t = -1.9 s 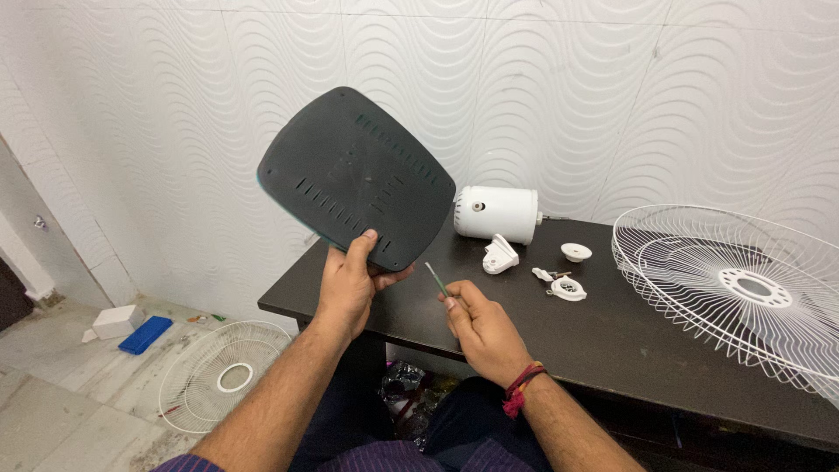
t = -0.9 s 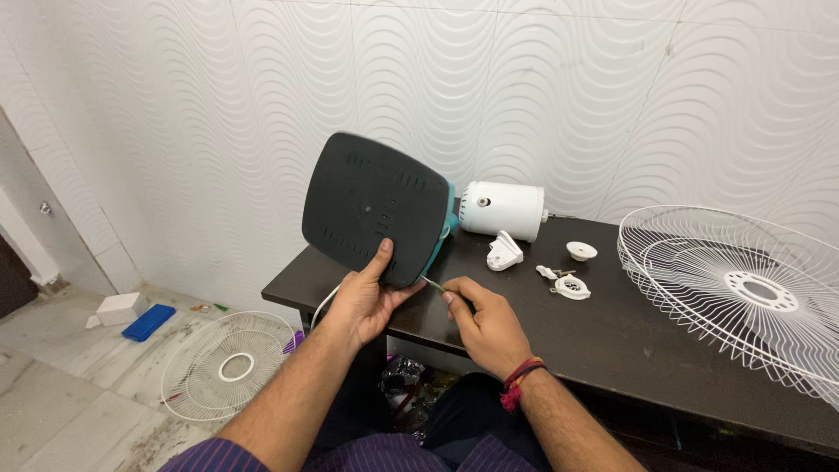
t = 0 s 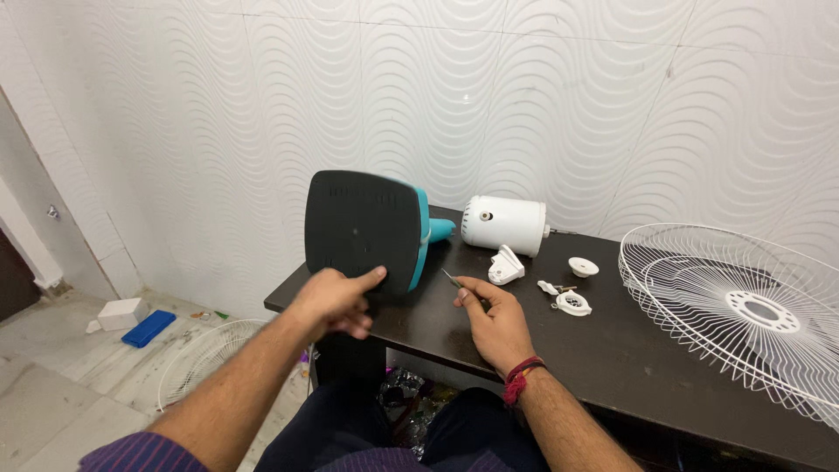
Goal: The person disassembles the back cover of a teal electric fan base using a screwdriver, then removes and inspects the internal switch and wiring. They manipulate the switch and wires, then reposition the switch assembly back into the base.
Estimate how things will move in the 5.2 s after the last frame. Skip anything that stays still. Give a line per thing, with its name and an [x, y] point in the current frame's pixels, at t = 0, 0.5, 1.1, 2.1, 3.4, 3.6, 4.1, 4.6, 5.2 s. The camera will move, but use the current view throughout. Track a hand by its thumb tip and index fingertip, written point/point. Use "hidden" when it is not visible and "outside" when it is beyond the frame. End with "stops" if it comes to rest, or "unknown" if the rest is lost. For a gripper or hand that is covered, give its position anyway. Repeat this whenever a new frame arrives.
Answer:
black vented base cover: [363, 233] [377, 241] [390, 248] [396, 254] [536, 209] [581, 215] [603, 191] [688, 279] [684, 282]
teal fan base: [417, 236] [405, 225] [402, 233] [403, 238] [393, 243] [395, 244] [387, 242] stops
green-handled screwdriver: [465, 290] [461, 291] [456, 289] [552, 317] [563, 315] [563, 315] [563, 315] [563, 315] [550, 309]
left hand: [382, 270]/[359, 309] [363, 246]/[314, 203] [383, 306]/[312, 210] [386, 293]/[320, 218] [387, 286]/[346, 218] [389, 288]/[343, 205] [383, 293]/[341, 215] [380, 289]/[335, 218] [346, 261]/[306, 217]
right hand: [462, 293]/[454, 283] [460, 299]/[451, 286] [432, 298]/[455, 294] [554, 326]/[551, 323] [597, 258]/[599, 258] [657, 254]/[658, 252] [640, 228]/[642, 209] [646, 286]/[654, 267] [545, 318]/[556, 311]

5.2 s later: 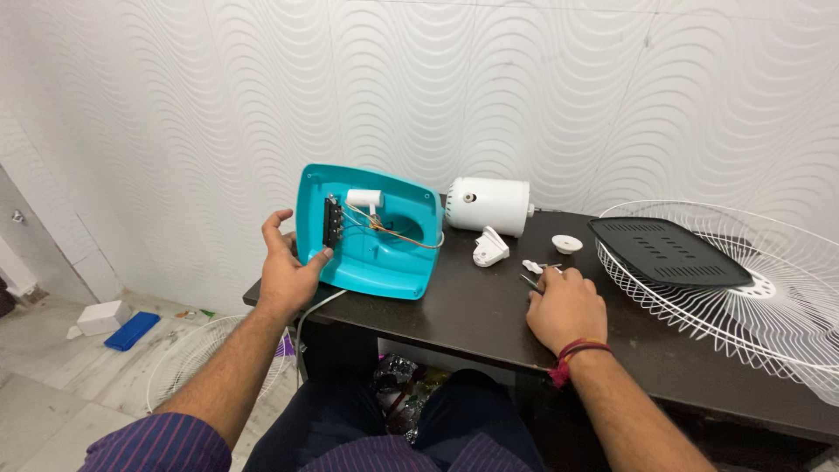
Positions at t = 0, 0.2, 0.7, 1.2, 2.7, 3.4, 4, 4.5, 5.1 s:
teal fan base: [370, 232] [380, 234] [393, 242] [410, 242] stops
green-handled screwdriver: [536, 288] [526, 288] [477, 281] [437, 275] [413, 299] [406, 292] stops
left hand: [328, 253]/[284, 210] [336, 259]/[293, 212] [356, 271]/[338, 239] [380, 283]/[366, 264] [379, 279]/[370, 252] stops
right hand: [533, 297]/[543, 290] [530, 291]/[531, 281] [479, 284]/[471, 283] [435, 285]/[430, 266] [416, 307]/[412, 296] [414, 298]/[406, 309] [415, 286]/[405, 296] [402, 294]/[407, 292] [404, 288]/[407, 287]

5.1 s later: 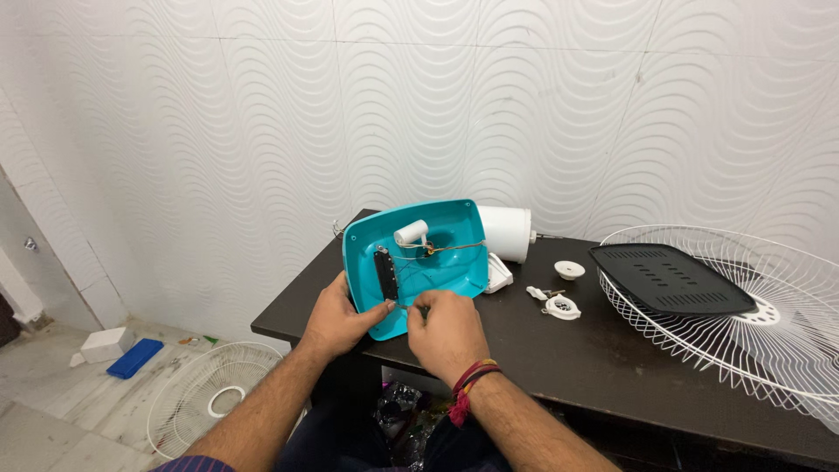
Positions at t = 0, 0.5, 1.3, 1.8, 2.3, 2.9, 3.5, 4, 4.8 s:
green-handled screwdriver: [417, 309] [420, 310] [424, 308] [470, 311] [479, 313] stops
left hand: [391, 306]/[378, 279] [389, 303]/[374, 276] [390, 303]/[373, 276] [389, 302]/[371, 271] [389, 299]/[376, 272] [384, 301]/[374, 273] [381, 291]/[375, 271] stops
right hand: [413, 310]/[415, 310] [416, 304]/[425, 327] [415, 306]/[425, 318] [465, 317]/[474, 308] [399, 300]/[401, 299] [393, 298]/[398, 303] [391, 301]/[398, 300] [394, 300]/[401, 304] [395, 293]/[404, 299]

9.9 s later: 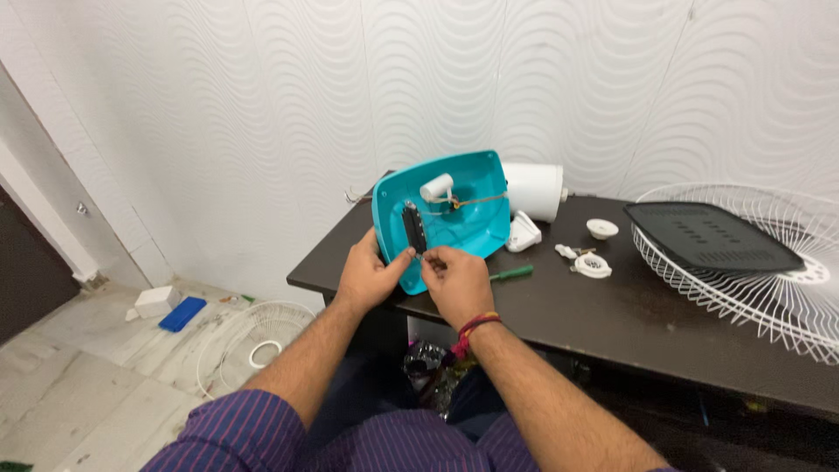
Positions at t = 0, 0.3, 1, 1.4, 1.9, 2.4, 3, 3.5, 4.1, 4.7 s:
right hand: [423, 262]/[425, 257] [420, 266]/[425, 262] [421, 267]/[423, 263] [422, 265]/[426, 266] [422, 268]/[426, 265] [423, 268]/[424, 264] [494, 255]/[494, 252] [588, 255]/[585, 246] [577, 258]/[576, 253] [576, 269]/[570, 267]

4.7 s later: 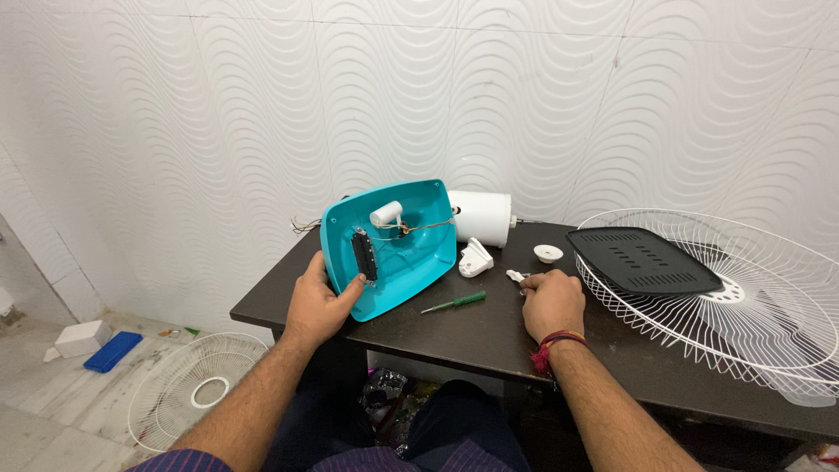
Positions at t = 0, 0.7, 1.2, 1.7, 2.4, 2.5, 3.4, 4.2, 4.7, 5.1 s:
green-handled screwdriver: [456, 302] [456, 302] [454, 304] [417, 280] [408, 277] [415, 275] [424, 272] [416, 250] stops
left hand: [361, 280]/[348, 260] [360, 278]/[347, 259] [362, 279]/[349, 255] [358, 267]/[354, 257] [351, 273]/[331, 244] [352, 273]/[328, 239] [392, 238]/[366, 209] [374, 244]/[368, 208] [378, 244]/[374, 196] [378, 245]/[375, 198]
right hand: [526, 289]/[521, 287] [533, 290]/[522, 280] [461, 308]/[458, 298] [425, 290]/[422, 282] [423, 286]/[421, 294] [431, 286]/[428, 295] [437, 281]/[431, 290] [422, 251]/[427, 260] stops

